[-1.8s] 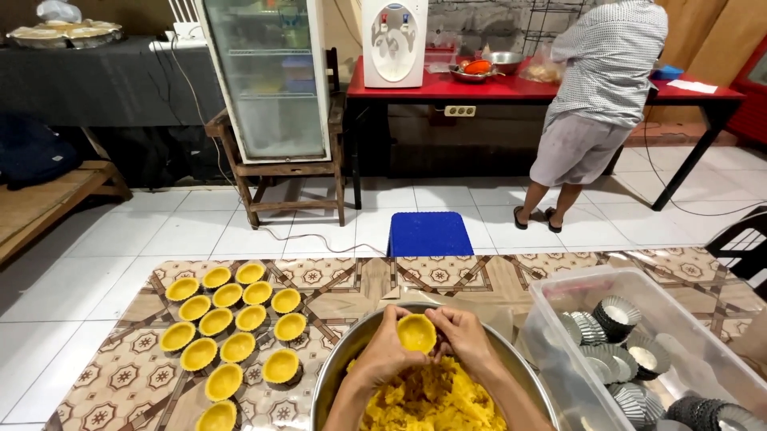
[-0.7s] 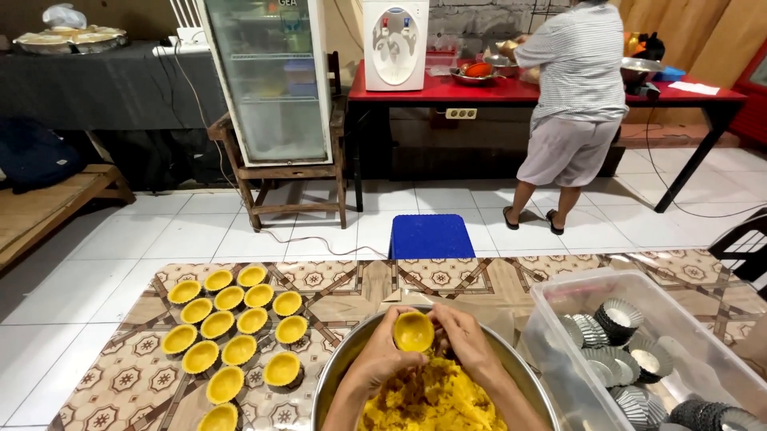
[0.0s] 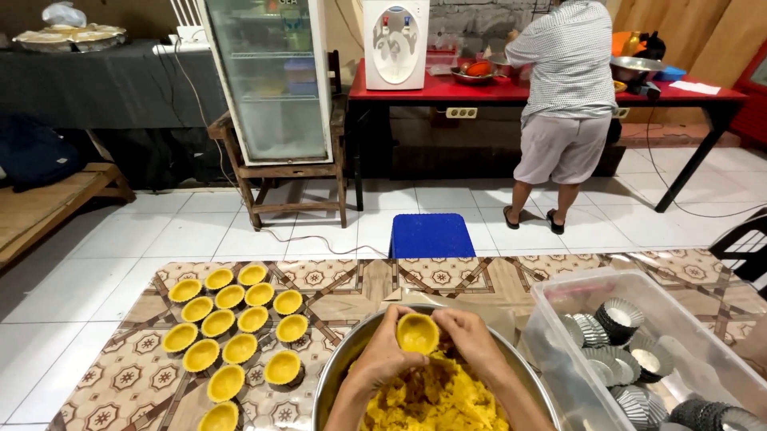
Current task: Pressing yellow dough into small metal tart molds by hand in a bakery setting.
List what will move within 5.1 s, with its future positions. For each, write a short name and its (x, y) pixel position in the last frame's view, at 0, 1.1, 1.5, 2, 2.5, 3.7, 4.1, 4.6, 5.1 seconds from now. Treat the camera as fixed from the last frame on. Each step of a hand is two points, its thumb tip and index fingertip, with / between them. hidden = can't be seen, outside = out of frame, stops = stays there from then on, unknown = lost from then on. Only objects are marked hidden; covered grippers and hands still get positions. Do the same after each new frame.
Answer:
left hand: (424, 362)/(414, 319) (424, 356)/(421, 319) (420, 356)/(422, 318) (422, 359)/(422, 325) (417, 316)/(430, 312) (414, 335)/(427, 324) (408, 330)/(424, 322) (411, 332)/(407, 326) (407, 332)/(411, 335)
right hand: (436, 314)/(428, 330) (434, 318)/(424, 322) (423, 317)/(420, 312) (426, 321)/(420, 315) (423, 318)/(422, 321) (417, 331)/(421, 337) (411, 339)/(412, 334) (422, 330)/(422, 328) (410, 330)/(411, 332)

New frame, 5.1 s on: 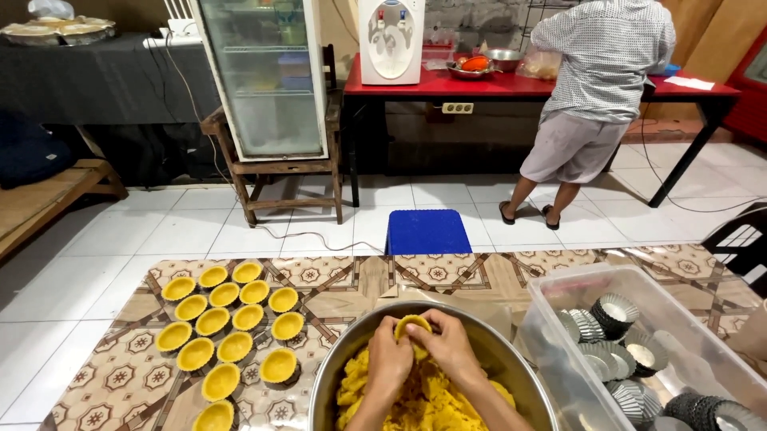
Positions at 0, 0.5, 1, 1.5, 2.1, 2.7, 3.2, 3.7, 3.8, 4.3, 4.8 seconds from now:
left hand: (405, 330)/(409, 333) (409, 331)/(413, 331) (406, 330)/(410, 332) (410, 330)/(411, 332) (407, 327)/(412, 330) (411, 325)/(414, 323) (408, 322)/(413, 321) (416, 326)/(406, 322) (408, 322)/(409, 322) (409, 317)/(406, 308) (418, 320)/(407, 305)
right hand: (408, 328)/(409, 329) (416, 330)/(414, 338) (416, 328)/(412, 334) (415, 333)/(416, 340) (414, 326)/(411, 335) (414, 328)/(410, 333) (410, 325)/(402, 325) (421, 315)/(414, 322) (415, 320)/(408, 323) (421, 308)/(415, 318) (417, 317)/(419, 328)

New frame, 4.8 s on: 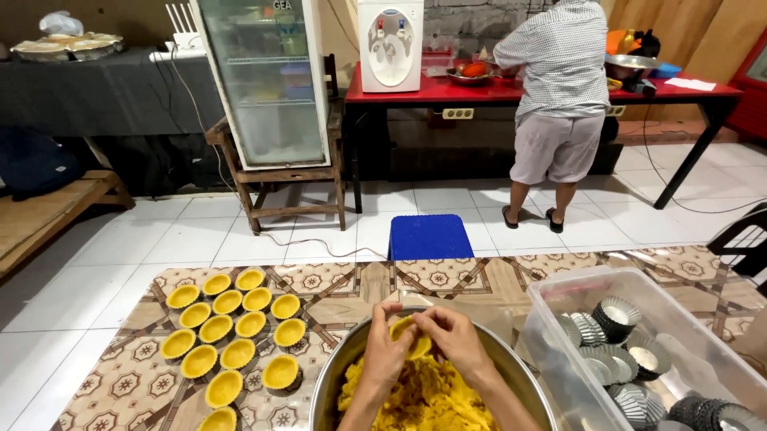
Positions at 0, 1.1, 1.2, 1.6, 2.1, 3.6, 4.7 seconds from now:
small metal tart mold lined with yellow dough: (411, 336) (413, 339) (413, 336) (408, 330) (410, 337) (406, 338) (409, 319)
left hand: (416, 323)/(405, 309) (415, 326)/(415, 309) (409, 321)/(414, 314) (405, 318)/(413, 309) (398, 317)/(404, 322) (390, 312)/(399, 325) (415, 328)/(410, 306)
right hand: (415, 320)/(416, 331) (429, 326)/(418, 332) (432, 310)/(420, 330) (412, 326)/(410, 307) (414, 319)/(408, 306) (412, 315)/(414, 328) (422, 325)/(417, 316)

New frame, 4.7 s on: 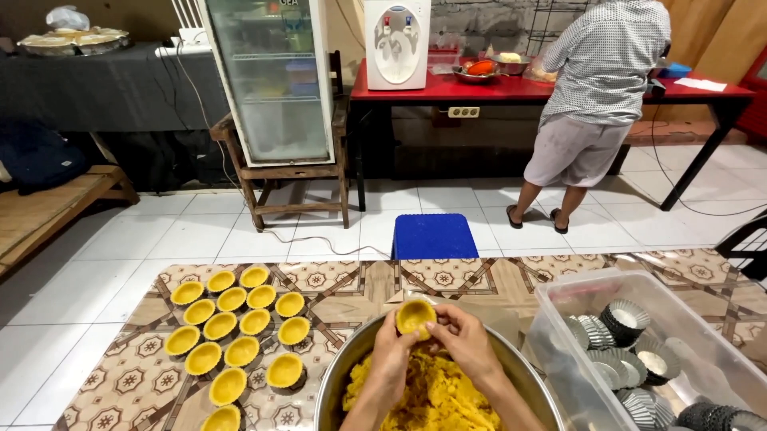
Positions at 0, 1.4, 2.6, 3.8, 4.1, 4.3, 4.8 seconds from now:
small metal tart mold lined with yellow dough: (416, 320) (404, 330) (416, 340) stops
left hand: (422, 330)/(417, 307) (400, 330)/(401, 320) (414, 331)/(418, 329) (416, 328)/(419, 327) (413, 331)/(414, 331) (414, 332)/(416, 327) (410, 339)/(423, 323)
right hand: (429, 326)/(423, 317) (420, 323)/(416, 325) (424, 333)/(421, 338) (419, 325)/(414, 333) (423, 328)/(415, 330) (420, 330)/(415, 331) (417, 332)/(417, 337)

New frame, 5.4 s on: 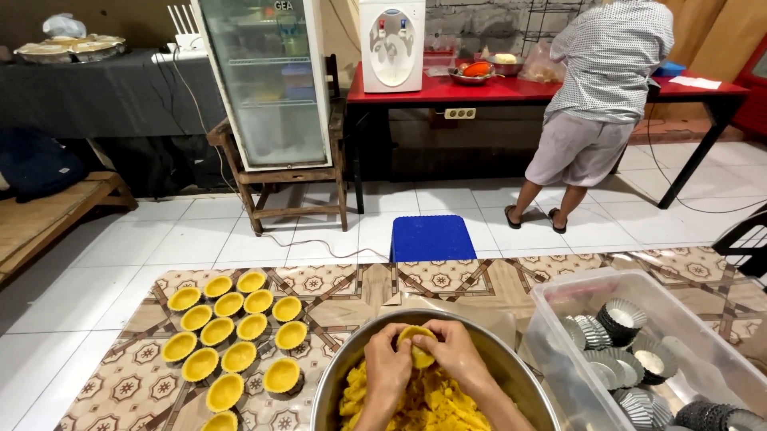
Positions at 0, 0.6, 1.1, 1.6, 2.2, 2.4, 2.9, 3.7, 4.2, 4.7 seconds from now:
small metal tart mold lined with yellow dough: (417, 344) (418, 342) (418, 339) (416, 341) (416, 335) (420, 335) (419, 333) (408, 324) (419, 334) (424, 335)
left hand: (406, 339)/(414, 331) (411, 338)/(410, 327) (423, 329)/(410, 318) (430, 361)/(404, 317) (436, 358)/(411, 317) (435, 357)/(416, 300) (428, 359)/(411, 301) (433, 343)/(409, 301) (422, 361)/(427, 313) (420, 364)/(428, 317)
right hand: (415, 338)/(414, 346) (414, 333)/(415, 340) (421, 323)/(420, 328) (423, 318)/(427, 336) (438, 312)/(430, 336) (429, 312)/(423, 329) (437, 315)/(428, 323) (432, 318)/(427, 318) (414, 328)/(412, 329) (409, 341)/(412, 327)

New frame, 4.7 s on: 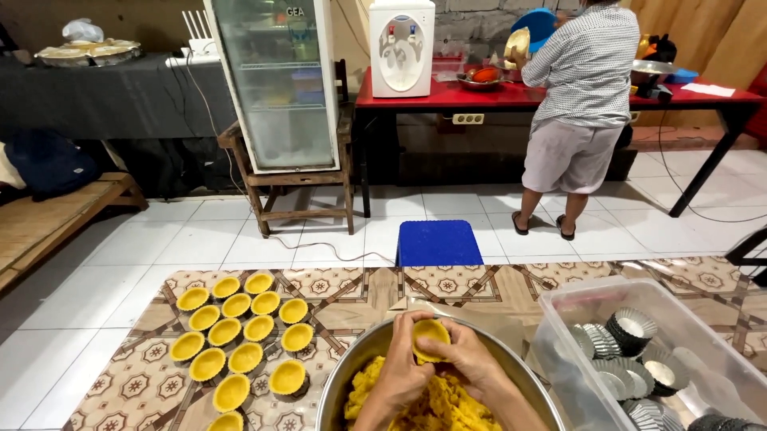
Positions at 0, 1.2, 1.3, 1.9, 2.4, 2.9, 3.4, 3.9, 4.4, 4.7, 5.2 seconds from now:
small metal tart mold lined with yellow dough: (430, 339) (421, 344) (423, 343) (422, 342) (420, 345) stops
left hand: (426, 368)/(435, 321) (416, 338)/(423, 333) (415, 337)/(423, 329) (415, 351)/(420, 330) (411, 346)/(422, 331) (410, 340)/(418, 336) stops
right hand: (415, 345)/(419, 331) (423, 338)/(419, 341) (424, 338)/(423, 342) (419, 342)/(421, 343) (417, 340)/(419, 339) (416, 342)/(419, 343) stops

